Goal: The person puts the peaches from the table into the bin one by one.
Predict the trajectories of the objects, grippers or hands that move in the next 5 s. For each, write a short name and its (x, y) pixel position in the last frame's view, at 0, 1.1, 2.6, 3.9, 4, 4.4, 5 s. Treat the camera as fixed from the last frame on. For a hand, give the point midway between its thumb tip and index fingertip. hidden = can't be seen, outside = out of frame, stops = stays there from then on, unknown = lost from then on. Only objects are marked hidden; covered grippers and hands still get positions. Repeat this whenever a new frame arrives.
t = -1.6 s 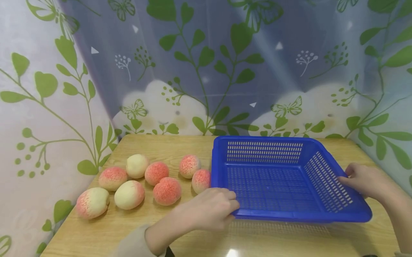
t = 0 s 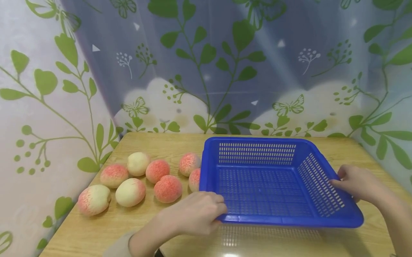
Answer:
pink and cream peach: (115, 176) (115, 176) (115, 175) (129, 145) (139, 142) (183, 143) (215, 153)
left hand: (218, 214) (213, 218) (123, 169) (136, 142) (145, 141) (185, 142) (217, 150)

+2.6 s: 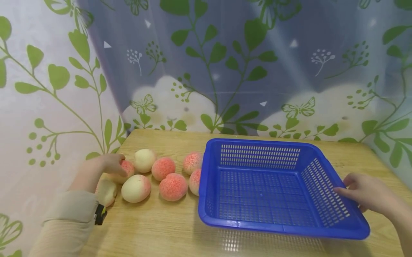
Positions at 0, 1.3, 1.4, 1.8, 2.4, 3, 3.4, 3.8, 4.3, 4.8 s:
pink and cream peach: (122, 171) (137, 142) (147, 139) (190, 142) (223, 153) (235, 162) (234, 172) (233, 173) (232, 174) (228, 172)
left hand: (130, 165) (144, 140) (153, 138) (192, 141) (224, 150) (236, 160) (236, 170) (235, 168) stops

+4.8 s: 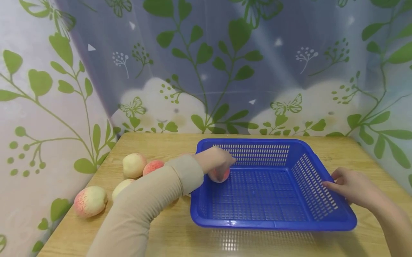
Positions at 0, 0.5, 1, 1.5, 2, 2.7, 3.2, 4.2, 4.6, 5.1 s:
pale yellow peach with pink blush: (135, 166) (135, 166) (135, 166) (135, 166) (135, 166) (135, 166) (135, 166) (134, 163) (136, 158) (141, 143)
left hand: (225, 167) (223, 166) (223, 166) (221, 160) (194, 138) (154, 145) (144, 152) (144, 159) (145, 154) (147, 134)

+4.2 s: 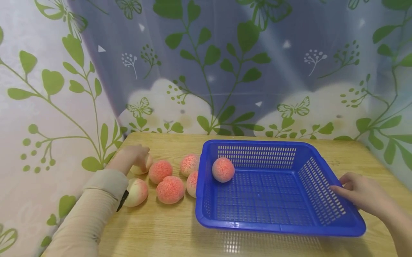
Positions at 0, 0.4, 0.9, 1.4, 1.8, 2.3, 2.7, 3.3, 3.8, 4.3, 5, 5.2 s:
pale yellow peach with pink blush: (140, 163) (143, 158) (148, 143) (163, 133) (172, 126) (194, 124) (223, 125) (257, 147) (267, 162) (266, 168) (266, 180) (264, 178)
left hand: (150, 159) (151, 153) (153, 134) (169, 131) (176, 125) (196, 123) (222, 125) (255, 145) (266, 159) (267, 167) (266, 177) (264, 173)

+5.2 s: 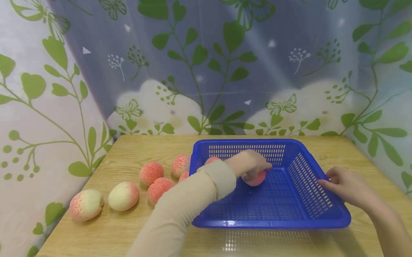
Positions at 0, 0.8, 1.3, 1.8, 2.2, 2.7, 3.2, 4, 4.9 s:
pale yellow peach with pink blush: (254, 175) (243, 171) (239, 170) stops
left hand: (254, 170) (248, 167) (245, 167) (239, 168) (243, 165) (224, 134) (188, 127) (188, 153) (189, 162)

